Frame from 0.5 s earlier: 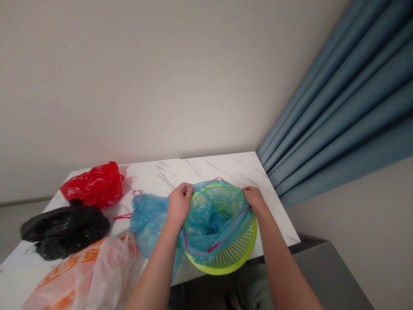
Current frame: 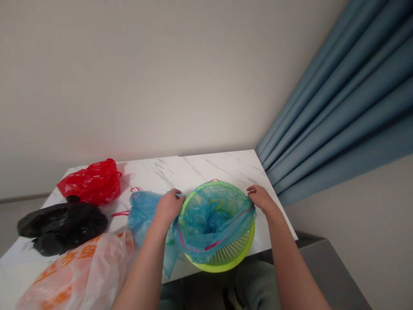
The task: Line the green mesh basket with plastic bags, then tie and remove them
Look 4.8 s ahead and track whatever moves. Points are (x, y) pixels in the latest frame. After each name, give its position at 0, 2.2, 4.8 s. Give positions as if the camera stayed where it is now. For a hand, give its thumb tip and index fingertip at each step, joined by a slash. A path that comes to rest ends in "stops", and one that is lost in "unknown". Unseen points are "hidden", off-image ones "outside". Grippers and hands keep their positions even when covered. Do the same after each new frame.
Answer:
green mesh basket: (217, 228) (216, 198) (226, 228)
blue drawstring plastic bag: (214, 220) (215, 198) (225, 231)
left hand: (185, 197)/(183, 196) (178, 200)/(179, 199) (231, 217)/(230, 220)
right hand: (250, 197)/(246, 192) (262, 185)/(258, 182) (224, 209)/(224, 216)

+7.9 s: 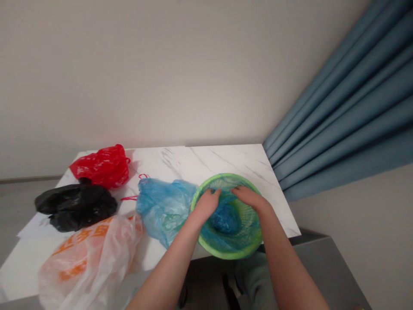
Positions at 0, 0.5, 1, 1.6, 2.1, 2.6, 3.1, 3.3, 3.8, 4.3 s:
left hand: (219, 189)/(217, 191) (207, 180)/(214, 183) (220, 189)/(225, 196) (201, 181)/(197, 171) (201, 191)/(204, 186) (199, 180)/(196, 177) (175, 201)/(178, 200) (184, 219)/(192, 223) (190, 217)/(193, 224) (193, 219)/(192, 220)

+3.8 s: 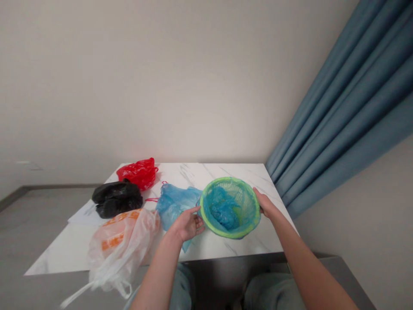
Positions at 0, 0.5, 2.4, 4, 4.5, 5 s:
green mesh basket: (230, 208) (234, 207) (237, 215) (237, 223) (238, 221) (237, 226)
blue drawstring plastic bag: (228, 208) (232, 208) (235, 219) (235, 227) (236, 225) (229, 231)
left hand: (202, 208)/(204, 214) (204, 209)/(204, 210) (210, 207)/(209, 206) (215, 223)/(219, 234) (218, 233)/(221, 237) (210, 233)/(214, 223)
right hand: (252, 188)/(248, 198) (253, 188)/(255, 188) (267, 224)/(264, 223) (286, 221)/(283, 227) unknown

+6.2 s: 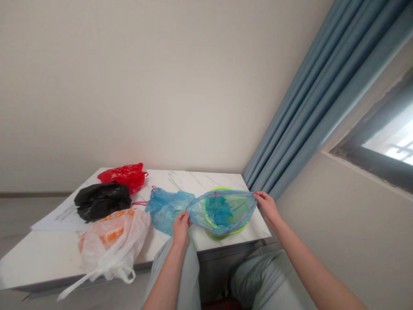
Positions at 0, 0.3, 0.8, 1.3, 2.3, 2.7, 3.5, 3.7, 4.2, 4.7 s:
blue drawstring plastic bag: (222, 212) (226, 218) (227, 222) (226, 217) (226, 215) (228, 217) (229, 213) (230, 216) (232, 221) (226, 219)
left hand: (190, 210)/(189, 214) (196, 214)/(195, 216) (190, 212)/(191, 212) (179, 210)/(178, 212) (186, 212)/(185, 204) (195, 218)/(190, 201) (192, 204)/(190, 199) (200, 201)/(202, 196) (237, 220)/(238, 218) (232, 219)/(230, 214)
right hand: (253, 194)/(255, 196) (258, 208)/(261, 213) (265, 216)/(267, 222) (270, 218)/(273, 221) (275, 221)/(280, 217) (273, 218)/(267, 225) (281, 213)/(280, 219) (275, 210)/(274, 219) (244, 205)/(242, 213) (231, 224)/(221, 217)

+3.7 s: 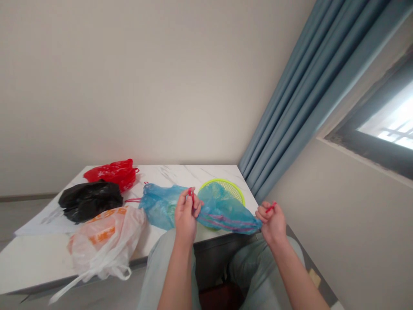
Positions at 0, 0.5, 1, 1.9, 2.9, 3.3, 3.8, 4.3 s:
left hand: (191, 196)/(193, 192) (231, 213)/(232, 211) (226, 212)/(225, 207) (226, 216)/(225, 212) (225, 215)/(229, 213) (224, 216)/(227, 219) (226, 216)/(228, 215) (194, 206)/(189, 203)
right hand: (270, 200)/(268, 209) (238, 198)/(237, 205) (226, 217)/(215, 210) (225, 205)/(226, 208) (236, 220)/(227, 225) (227, 220)/(223, 219) (230, 216)/(231, 225) (260, 209)/(261, 217)

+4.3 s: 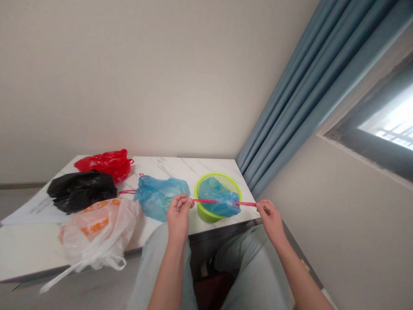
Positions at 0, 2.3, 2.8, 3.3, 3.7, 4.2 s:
blue drawstring plastic bag: (219, 198) (161, 168) (156, 170) stops
blue drawstring plastic bag: (161, 197) (161, 197) (168, 200) (171, 196) (174, 191) (213, 226)
left hand: (190, 199)/(185, 196) (136, 168)/(130, 162) (164, 186)/(158, 185) unknown
right hand: (257, 204)/(257, 211) (260, 241)/(264, 231) (260, 242)/(264, 231) (259, 240)/(263, 231) (260, 240)/(263, 231) (241, 252)/(250, 213)

